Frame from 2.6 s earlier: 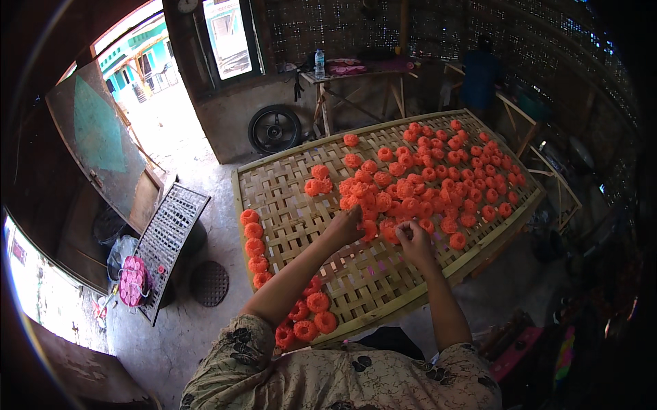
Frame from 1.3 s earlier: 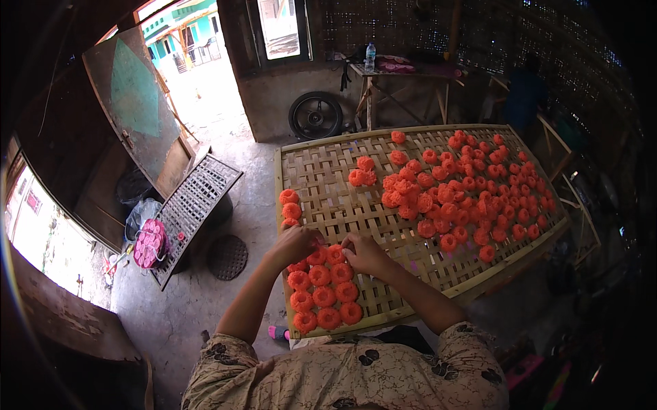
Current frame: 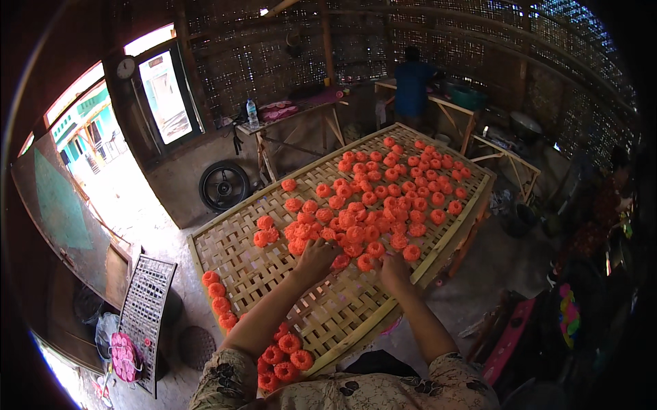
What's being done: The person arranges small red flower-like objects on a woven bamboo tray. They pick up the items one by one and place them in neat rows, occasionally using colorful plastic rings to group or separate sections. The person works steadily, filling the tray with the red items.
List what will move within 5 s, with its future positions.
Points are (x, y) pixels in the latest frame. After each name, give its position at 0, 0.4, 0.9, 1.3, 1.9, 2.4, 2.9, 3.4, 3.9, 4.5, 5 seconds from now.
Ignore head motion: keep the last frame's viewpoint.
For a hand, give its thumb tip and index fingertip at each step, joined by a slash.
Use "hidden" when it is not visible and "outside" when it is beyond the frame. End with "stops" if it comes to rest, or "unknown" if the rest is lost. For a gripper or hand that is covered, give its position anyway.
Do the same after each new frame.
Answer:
red flower-shaped cracker: (340, 261) (338, 256) (254, 287) (242, 301) (243, 302) (244, 303) hidden hidden hidden (244, 302) (244, 302)
red flower-shaped cracker: (379, 262) (361, 260) (293, 272) (257, 294) stops
red flower-shaped cracker: hidden hidden hidden hidden hidden hidden hidden (302, 241) (293, 241) (237, 285) (238, 286)
red flower-shaped cracker: hidden hidden hidden hidden hidden hidden (304, 225) (324, 208) (318, 215) (250, 277) (253, 281)
left hand: (333, 263)/(337, 253) (334, 260)/(336, 251) (248, 277)/(250, 274) (238, 291)/(241, 289) (241, 295)/(242, 291) (242, 299)/(243, 292) (289, 247)/(289, 238) (306, 235)/(306, 230) (295, 246)/(292, 231) (234, 284)/(232, 277) (237, 285)/(236, 278)
right hand: (377, 260)/(386, 265) (363, 262)/(372, 260) (296, 266)/(303, 259) (258, 288)/(261, 280) (259, 290)/(257, 282) (257, 295)/(251, 287) (302, 227)/(300, 218) (333, 202)/(327, 202) (322, 214)/(319, 207) (252, 273)/(254, 263) (253, 279)/(254, 269)

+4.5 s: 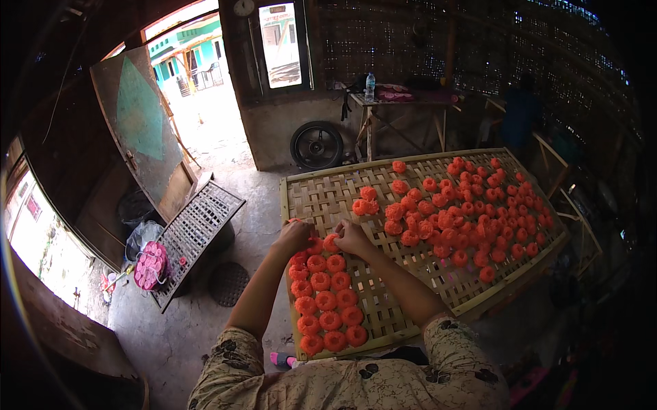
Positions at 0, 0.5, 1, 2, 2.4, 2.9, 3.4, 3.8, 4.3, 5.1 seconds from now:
red flower-shaped cracker: hidden hidden hidden (331, 219) (311, 232) stops
red flower-shaped cracker: hidden hidden hidden (362, 213) (326, 228) stops
red flower-shaped cracker: hidden hidden hidden hidden (366, 194) (366, 194) (366, 194) (367, 193) (316, 199) (311, 221)
red flower-shaped cracker: hidden hidden hidden hidden (371, 208) (371, 208) (377, 201) (392, 200) (343, 210) (324, 219)
left hand: (313, 244)/(312, 237) (315, 246)/(316, 239) (324, 229)/(325, 222) (332, 220)/(333, 209) (308, 231)/(308, 226) (313, 233)/(313, 228) (358, 201)/(357, 194) (369, 201)/(367, 190) (319, 196)/(320, 194) (313, 218)/(308, 215)
right hand: (335, 240)/(339, 232) (333, 246)/(337, 237) (366, 211)/(371, 208) (367, 206)/(366, 202) (329, 225)/(329, 218) (335, 224)/(339, 219) (380, 198)/(378, 197) (399, 195)/(395, 193) (344, 206)/(347, 202) (327, 219)/(333, 212)

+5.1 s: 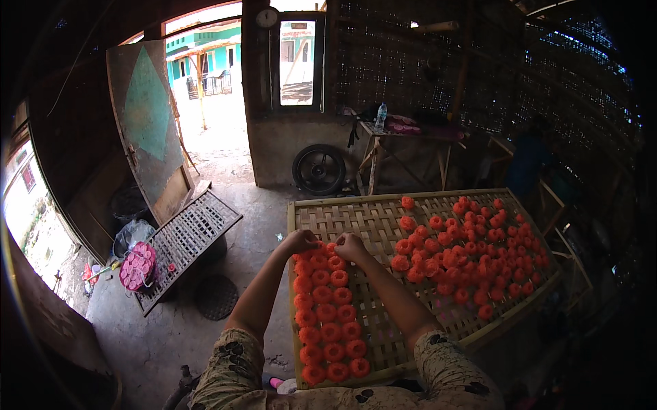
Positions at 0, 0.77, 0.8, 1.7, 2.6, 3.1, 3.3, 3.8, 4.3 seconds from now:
red flower-shaped cracker: hidden (394, 264) (394, 262) (380, 358) (380, 364) stops
red flower-shaped cracker: hidden hidden hidden hidden (412, 275) (413, 279) (403, 301) (380, 341) (377, 344)
red flower-shaped cracker: hidden hidden hidden hidden (457, 294) (455, 305) (421, 342) (400, 359) (401, 359)
left hand: (319, 246)/(313, 242) (323, 245)/(325, 238) (329, 247)/(331, 240) (367, 353)/(373, 345) (402, 272)/(401, 265) (412, 282)/(405, 268) (403, 300)/(401, 285) (380, 339)/(382, 326) (376, 343)/(381, 333)
right hand: (333, 248)/(339, 242) (395, 261)/(390, 255) (396, 263)/(390, 255) (384, 368)/(385, 361) (464, 287)/(466, 290) (453, 305)/(462, 297) (421, 340)/(430, 330) (398, 358)/(407, 350) (427, 306)/(430, 304)

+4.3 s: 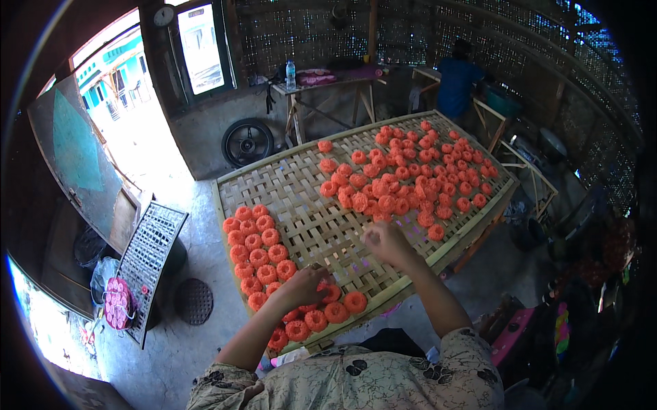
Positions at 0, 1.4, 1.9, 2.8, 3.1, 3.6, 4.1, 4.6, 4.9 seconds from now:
red flower-shaped cracker: hidden hidden hidden (344, 201) (345, 209) (318, 271) (314, 275) stops
red flower-shaped cracker: hidden hidden hidden (386, 213) (393, 212) (336, 259) (334, 267) stops
left hand: (328, 292)/(329, 280) (322, 296)/(323, 282) (329, 291)/(332, 279) (334, 205)/(348, 193) (342, 214)/(340, 202) (316, 271)/(313, 258) (311, 274)/(306, 268) (310, 274)/(308, 259) (320, 222)/(314, 211)
right hand: (366, 241)/(369, 238) (351, 275)/(349, 263) (350, 282)/(352, 270) (388, 213)/(388, 209) (403, 207)/(398, 202) (337, 258)/(338, 245) (337, 263)/(338, 254) (335, 256)/(336, 247) (373, 203)/(377, 200)

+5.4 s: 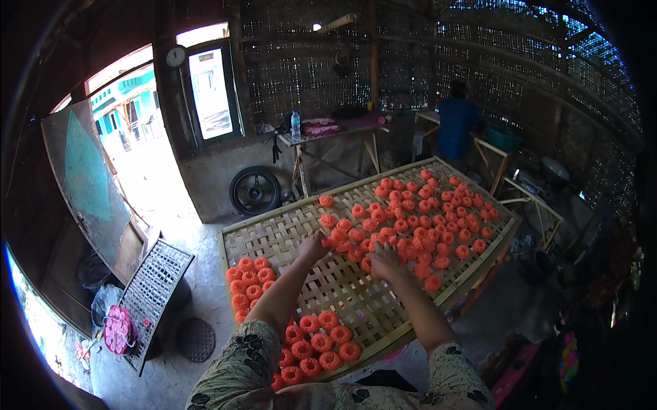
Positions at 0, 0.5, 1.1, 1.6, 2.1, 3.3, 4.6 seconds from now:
red flower-shaped cracker: (330, 242) (330, 248) (305, 295) (299, 308) stops
red flower-shaped cracker: (368, 263) (346, 275) (335, 290) (317, 302) stops
red flower-shaped cracker: hidden hidden hidden hidden hidden (312, 262) (296, 294)
red flower-shaped cracker: hidden hidden hidden hidden hidden (344, 256) (309, 287)
left hand: (329, 244)/(325, 238) (328, 257)/(326, 241) (304, 294)/(302, 283) (298, 309)/(295, 300) (299, 299)/(295, 287) (312, 268)/(309, 259) (299, 299)/(301, 287)
right hand: (376, 267)/(369, 257) (347, 275)/(349, 264) (336, 291)/(342, 278) (318, 301)/(323, 290) (329, 275)/(334, 267) (341, 258)/(341, 247) (317, 268)/(320, 261)

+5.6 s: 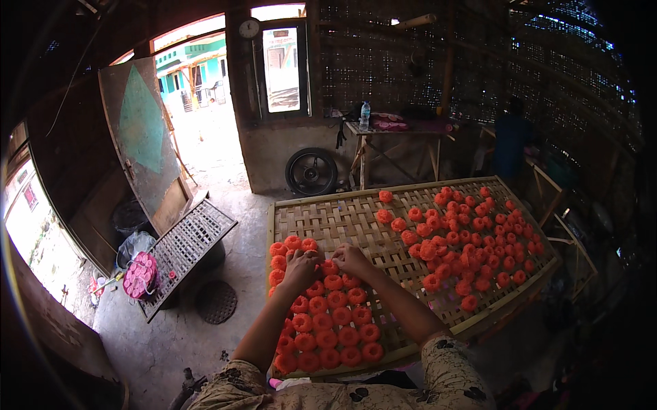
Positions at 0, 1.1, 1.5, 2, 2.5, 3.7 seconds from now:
red flower-shaped cracker: (383, 216) (381, 215) (352, 222) (325, 249) (326, 252) (325, 254)
left hand: (320, 271)/(322, 263) (281, 292)/(282, 285) (269, 300)/(270, 292) (282, 296)/(284, 288) (276, 291)/(279, 287) (284, 292)/(287, 288)
right hand: (333, 260)/(335, 258) (380, 216)/(383, 208) (359, 215)/(354, 214) (329, 247)/(331, 240) (328, 251)/(333, 247) (328, 233)/(328, 231)

